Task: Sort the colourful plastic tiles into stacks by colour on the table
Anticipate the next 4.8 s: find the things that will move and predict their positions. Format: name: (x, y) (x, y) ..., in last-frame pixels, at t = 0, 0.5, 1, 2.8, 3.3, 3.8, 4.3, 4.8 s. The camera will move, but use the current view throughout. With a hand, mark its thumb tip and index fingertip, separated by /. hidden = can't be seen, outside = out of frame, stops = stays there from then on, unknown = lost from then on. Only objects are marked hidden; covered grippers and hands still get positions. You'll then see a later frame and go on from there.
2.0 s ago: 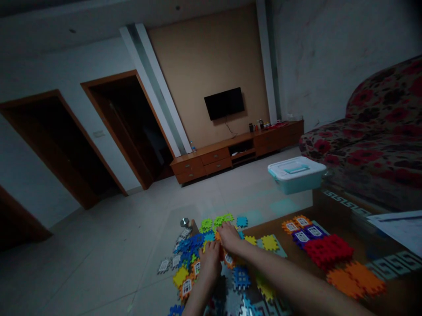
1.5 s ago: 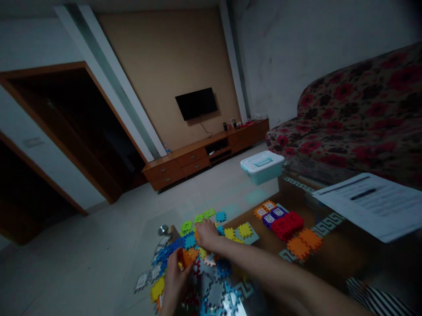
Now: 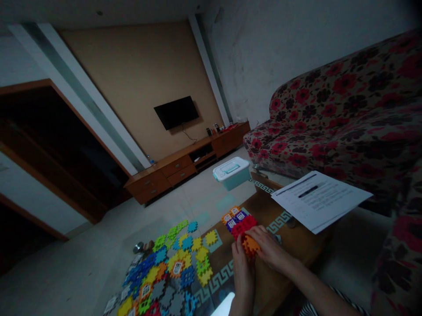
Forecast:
orange tile: hidden hidden hidden outside outside (239, 277) (260, 238) (253, 248)
left hand: (248, 260)/(241, 235) (202, 277)/(205, 251) (162, 280)/(163, 275) outside unknown
right hand: (262, 251)/(243, 236) (260, 251)/(244, 243) (239, 268)/(227, 269) outside (185, 314)/outside (263, 214)/(256, 210) (268, 214)/(260, 213) (263, 220)/(256, 222)

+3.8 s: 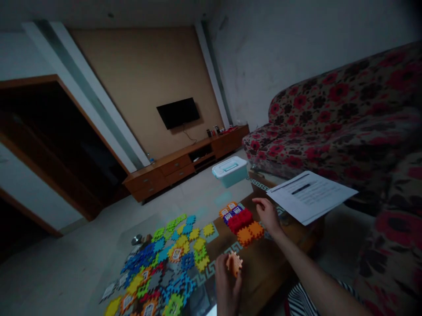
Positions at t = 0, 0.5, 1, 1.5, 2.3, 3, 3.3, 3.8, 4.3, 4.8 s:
orange tile: (234, 263) (254, 230) (248, 237) stops
yellow tile: (202, 262) (202, 262) (202, 262) (201, 266) (201, 273) (202, 279) (207, 274) (207, 275) (207, 275) (207, 269)
yellow tile: (208, 230) (208, 230) (208, 230) (208, 230) (208, 230) (207, 234) (212, 242) (215, 250) (216, 257) (206, 266)
left hand: (236, 272)/(230, 256) (255, 235)/(253, 220) (240, 251)/(241, 235) (194, 277)/(200, 261) (195, 276)/(201, 266) (188, 296)/(196, 270) (202, 286)/(206, 278) (189, 265)/(194, 254) (191, 272)/(196, 266) (188, 265)/(189, 261)
right hand: (259, 205)/(252, 202) (263, 206)/(255, 205) (258, 211)/(252, 213) (215, 251)/(207, 246) (205, 268)/(202, 259) (209, 246)/(202, 234) (212, 249)/(209, 240) (215, 258)/(208, 247) (220, 265)/(216, 251) (212, 276)/(206, 265)

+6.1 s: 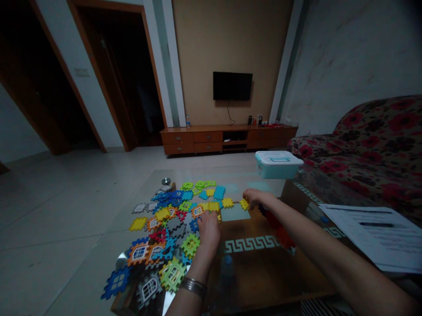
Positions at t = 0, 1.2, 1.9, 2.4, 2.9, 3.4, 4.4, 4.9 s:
yellow tile: hidden hidden (211, 223) (214, 228) (241, 241) (242, 225) (244, 201) (246, 201)
yellow tile: hidden (232, 246) hidden hidden hidden hidden (241, 234) (240, 205)
right hand: (253, 211)/(246, 204) (233, 258)/(225, 236) (226, 242)/(225, 234) (215, 234)/(214, 222) (246, 249)/(243, 235) (259, 219)/(253, 214) (251, 207)/(238, 199) (251, 209)/(238, 196)

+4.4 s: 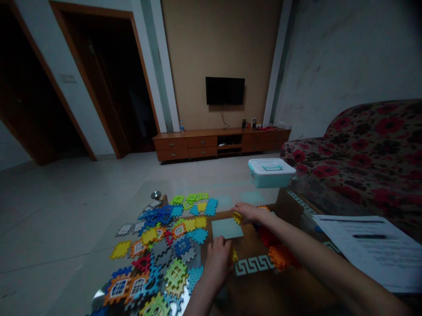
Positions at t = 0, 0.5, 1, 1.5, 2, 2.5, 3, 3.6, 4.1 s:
yellow tile: (237, 217) (239, 217) (227, 219) hidden hidden hidden hidden hidden hidden
yellow tile: (234, 255) (233, 221) hidden hidden hidden hidden hidden hidden hidden
yellow tile: (200, 223) (200, 223) (201, 224) (201, 225) (195, 216) (215, 218) (225, 212) (238, 210) (239, 214)
yellow tile: (202, 206) (202, 206) (202, 206) (210, 203) (218, 199) (237, 212) hidden hidden hidden
yellow tile: (189, 225) (189, 225) (189, 225) (189, 225) (189, 225) (189, 225) (189, 225) (194, 226) (198, 219)
left hand: (229, 265)/(232, 247) (229, 229)/(231, 209) (216, 224)/(216, 210) (196, 231)/(201, 223) (195, 222)/(198, 211) (213, 226)/(215, 209) (229, 219)/(224, 208) (192, 233)/(195, 221) (196, 225)/(197, 213)
right hand: (245, 223)/(231, 213) (245, 224)/(232, 210) (228, 218)/(220, 207) (196, 212)/(193, 209) (218, 206)/(211, 192) (243, 219)/(233, 208) unknown

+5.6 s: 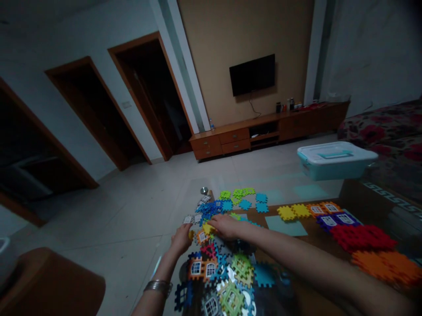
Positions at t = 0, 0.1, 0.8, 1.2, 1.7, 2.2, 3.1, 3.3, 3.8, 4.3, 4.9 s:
yellow tile: (208, 227) (213, 228) (275, 233) (306, 248) (311, 251) (315, 254) (320, 250) (312, 250) (310, 215) (300, 209) (305, 214)
yellow tile: (191, 234) (191, 234) (179, 244) (257, 237) (290, 249) (285, 214) (286, 210) stops
lime green window tile: (231, 298) (231, 298) (231, 298) (231, 298) (231, 298) (231, 298) (231, 298) (231, 298) (231, 298) (231, 298) (233, 281)
left hand: (187, 240)/(194, 225) (185, 243)/(195, 225) (176, 251)/(181, 238) (264, 249)/(260, 235) (289, 264)/(285, 239) (283, 226)/(287, 211) (296, 238)/(289, 225) (306, 253)/(293, 241) (309, 265)/(294, 251) outside/(336, 298) outside/(232, 282)
right hand: (218, 233)/(210, 228) (212, 235)/(204, 230) (283, 237)/(270, 227) (312, 263)/(294, 238) (317, 265)/(306, 245) (316, 264)/(304, 249) (316, 264)/(302, 239) (307, 263)/(294, 241) (312, 225)/(299, 211) (306, 213)/(292, 204) (251, 280)/(244, 262)

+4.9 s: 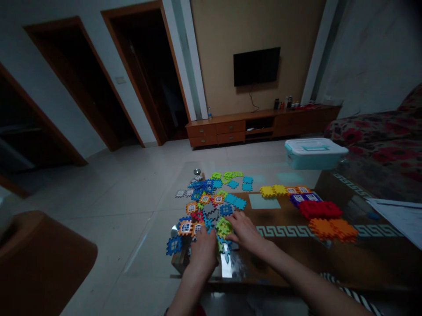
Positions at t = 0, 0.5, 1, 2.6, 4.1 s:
yellow tile: hidden (228, 227) (227, 227) hidden (262, 217)
lime green window tile: (223, 227) (229, 211) (238, 204) stops
lime green window tile: (215, 234) (217, 228) (213, 216) hidden hidden
left hand: (211, 263)/(214, 236) (212, 237)/(213, 219) (210, 223)/(208, 211) (213, 230)/(221, 224) (203, 236)/(208, 225)
right hand: (229, 236)/(226, 224) (233, 218)/(229, 205) (232, 234)/(224, 226) unknown

